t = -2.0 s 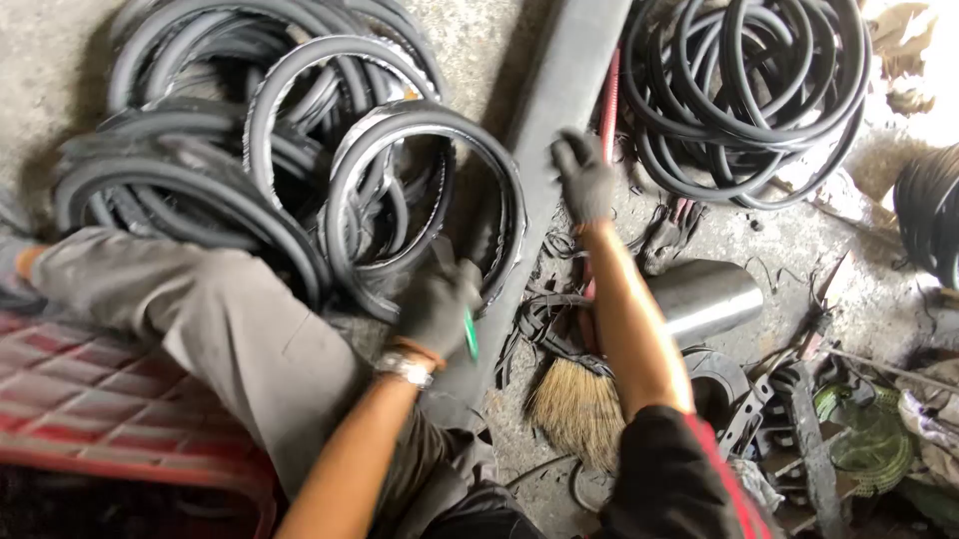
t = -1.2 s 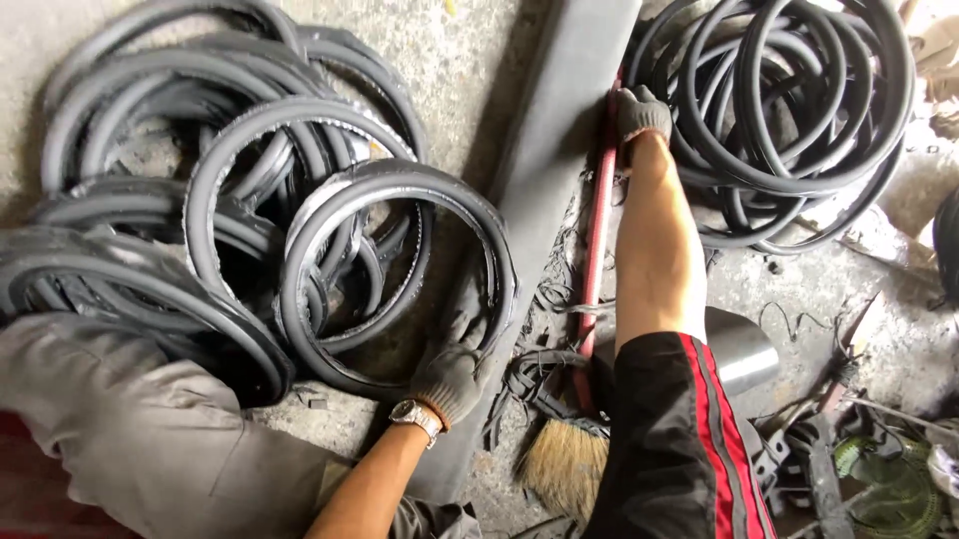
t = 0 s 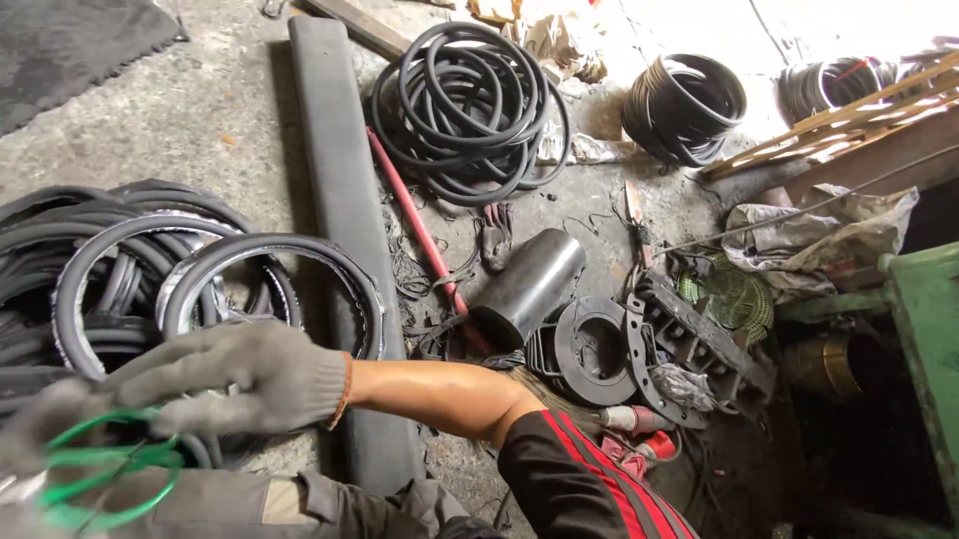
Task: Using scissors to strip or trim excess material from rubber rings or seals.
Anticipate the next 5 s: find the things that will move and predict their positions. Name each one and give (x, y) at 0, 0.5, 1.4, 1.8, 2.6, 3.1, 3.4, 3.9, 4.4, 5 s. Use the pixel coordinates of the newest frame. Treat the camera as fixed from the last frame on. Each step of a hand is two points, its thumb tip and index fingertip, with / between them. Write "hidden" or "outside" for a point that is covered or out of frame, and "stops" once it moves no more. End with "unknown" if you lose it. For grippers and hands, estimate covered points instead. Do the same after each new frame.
green-handled scissors: (82, 472) outside outside outside outside outside outside outside outside outside
left hand: (257, 446)/(256, 420) outside outside outside outside outside outside outside outside outside
right hand: (168, 423)/(140, 400) outside outside outside outside outside outside outside outside outside

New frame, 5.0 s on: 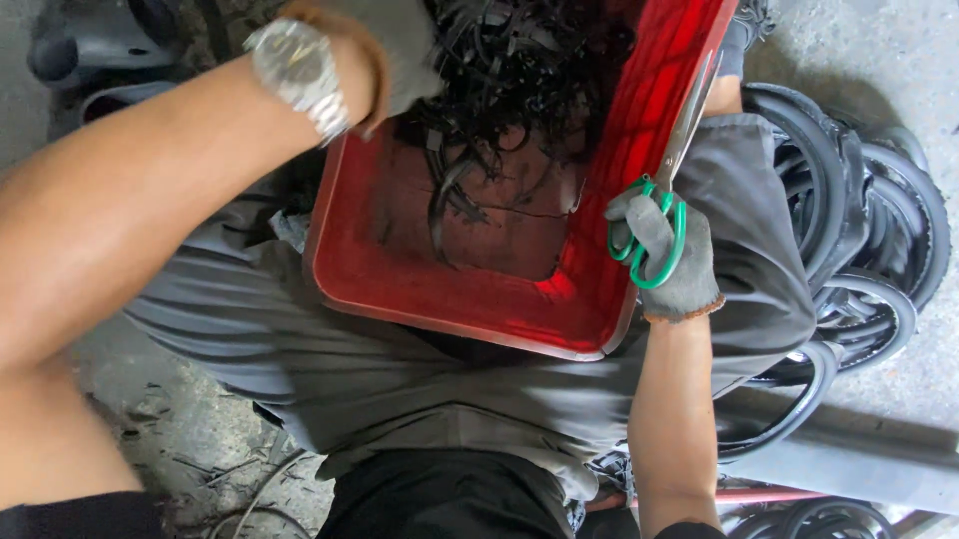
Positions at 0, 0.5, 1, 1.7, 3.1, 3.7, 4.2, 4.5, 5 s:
green-handled scissors: (665, 180) (658, 172) (717, 221) (827, 304) outside outside outside hidden outside
black rubber ring with ragged flash: hidden hidden hidden hidden (913, 184) outside outside outside (843, 165)
left hand: (402, 108)/(379, 88) (400, 90)/(352, 112) (477, 57)/(461, 23) (537, 226)/(518, 211) (542, 207)/(522, 198) (537, 194)/(521, 192) (539, 205)/(516, 198) (574, 181)/(545, 180) outside
right hand: (640, 204)/(618, 212) (626, 193)/(608, 204) (672, 229)/(653, 235) (797, 294)/(800, 310) outside outside outside unknown

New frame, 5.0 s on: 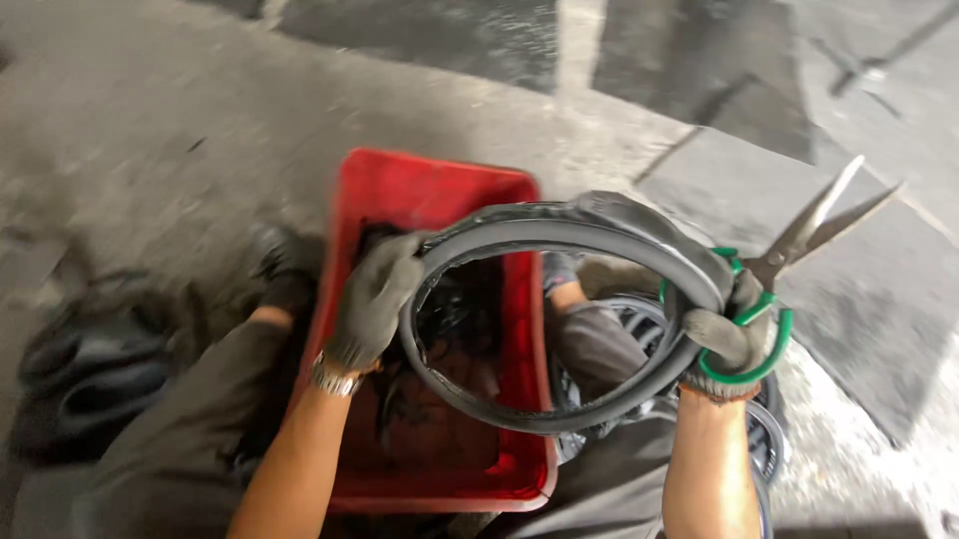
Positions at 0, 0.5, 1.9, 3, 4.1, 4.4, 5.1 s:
green-handled scissors: (767, 273) (578, 258) (475, 362) (501, 307) (561, 241) (552, 249) (512, 262)
black rubber ring with ragged flash: (562, 314) (439, 334) (461, 327) (467, 308) (503, 285) (504, 284) (463, 306)
left hand: (405, 260)/(421, 238) (365, 312)/(377, 274) (452, 302)/(455, 298) (462, 317)/(452, 300) (406, 340)/(401, 336) (494, 337)/(453, 339) (476, 354)/(446, 371)
right hand: (694, 324)/(693, 270) (539, 286)/(528, 250) (458, 356)/(441, 368) (483, 308)/(472, 314) (556, 230)/(540, 231) (538, 238)/(527, 236) (496, 247)/(485, 253)

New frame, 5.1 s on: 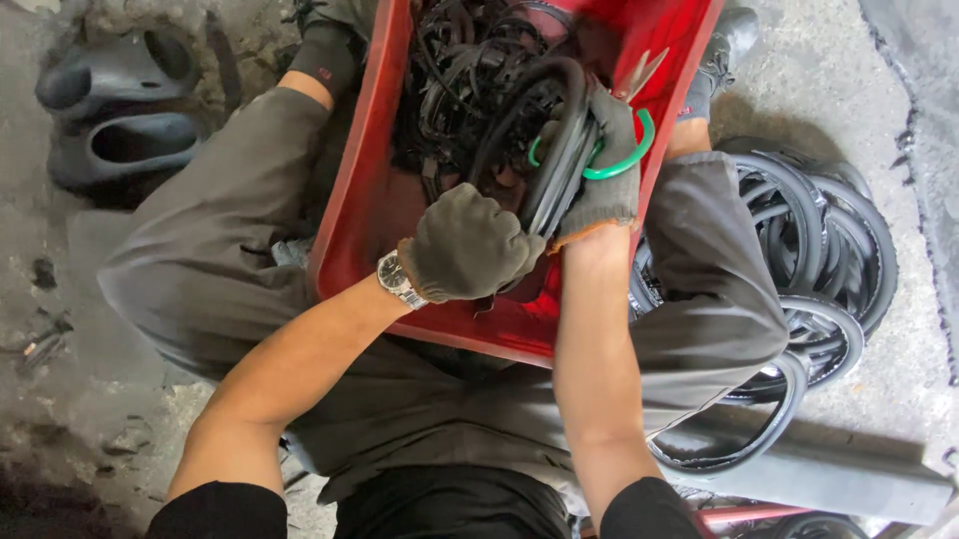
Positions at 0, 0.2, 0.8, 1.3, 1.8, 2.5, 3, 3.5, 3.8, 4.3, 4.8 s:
green-handled scissors: (617, 117) (588, 99) (626, 123) (617, 126) (606, 141) (695, 91) (682, 103) (618, 129) (572, 156) (614, 139) (681, 104)
black rubber ring with ragged flash: (532, 168) (515, 162) (532, 151) (535, 162) (509, 180) (583, 139) (581, 141) (553, 150) (504, 208) (506, 202) (565, 160)
left hand: (535, 243)/(491, 255) (503, 216)/(481, 245) (467, 191)/(458, 200) (515, 200)/(502, 183) (542, 265)/(534, 286) (333, 275)/(334, 302) (541, 188)/(486, 148) (550, 225)/(510, 231) (541, 241)/(521, 237) (515, 235)/(493, 238) (345, 227)/(337, 233)
right hand: (604, 86)/(581, 88) (574, 72)/(555, 76) (630, 84)/(601, 87) (596, 118)/(573, 106) (605, 121)/(580, 114) (706, 41)/(665, 43) (696, 47)/(654, 42) (613, 110)/(586, 91) (550, 161)/(525, 147) (590, 113)/(570, 111) (668, 62)/(644, 56)

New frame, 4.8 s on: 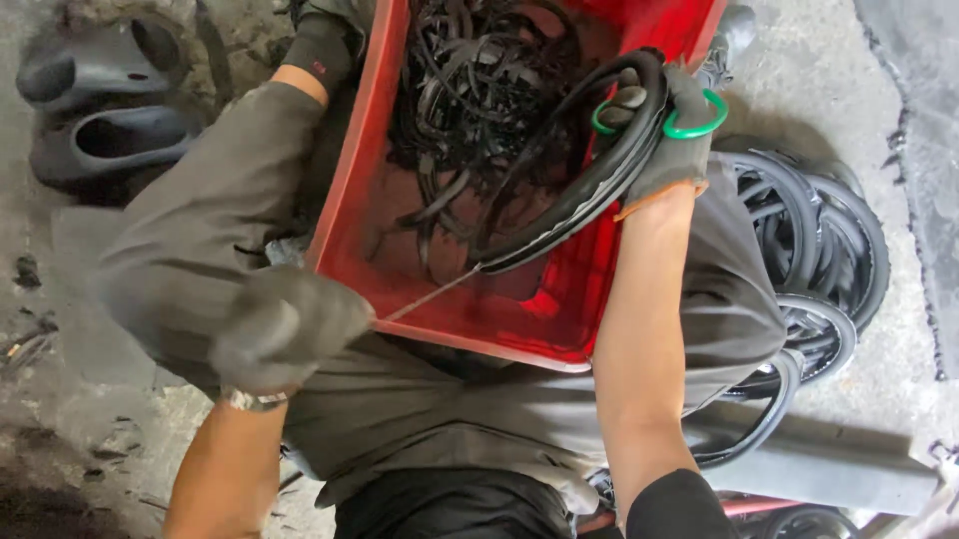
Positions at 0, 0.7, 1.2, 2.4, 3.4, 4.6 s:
green-handled scissors: (685, 108) (703, 100) (589, 180) (644, 139) (606, 135) (581, 145)
black rubber ring with ragged flash: (569, 162) (575, 149) (517, 211) (555, 166) (512, 190) (529, 202)
left hand: (345, 227)/(336, 233) (508, 250)/(488, 237) (536, 243)/(516, 243) (526, 227)/(490, 195) (439, 182)/(447, 217) (532, 227)/(521, 226)
right hand: (674, 65)/(649, 59) (712, 47)/(666, 47) (565, 177)/(546, 170) (633, 93)/(605, 111) (593, 99)/(573, 111) (520, 151)/(522, 147)

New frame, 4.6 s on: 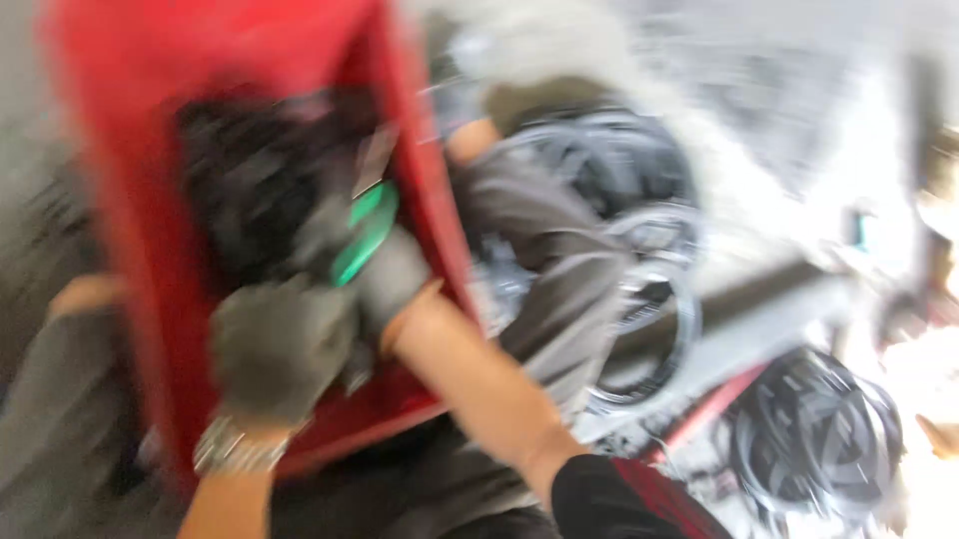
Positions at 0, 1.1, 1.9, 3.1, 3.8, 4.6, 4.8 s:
green-handled scissors: (366, 207) (375, 180) (391, 160) (372, 222) (391, 191) (438, 342) (453, 374)
black rubber ring with ragged flash: (342, 284) (336, 276) (328, 245) (338, 276) (343, 259) (354, 328) (347, 350)
left hand: (345, 311)/(334, 317) (267, 361)/(257, 387) (365, 339)/(323, 356) (325, 335)/(340, 352) (299, 312)/(262, 309) (261, 259)/(316, 227) (275, 298)/(312, 264)
right hand: (314, 243)/(317, 237) (327, 195)/(322, 204) (362, 130)/(341, 155) (343, 210)/(344, 228) (367, 168)/(361, 193) (467, 354)/(415, 397) (486, 400)/(424, 424)

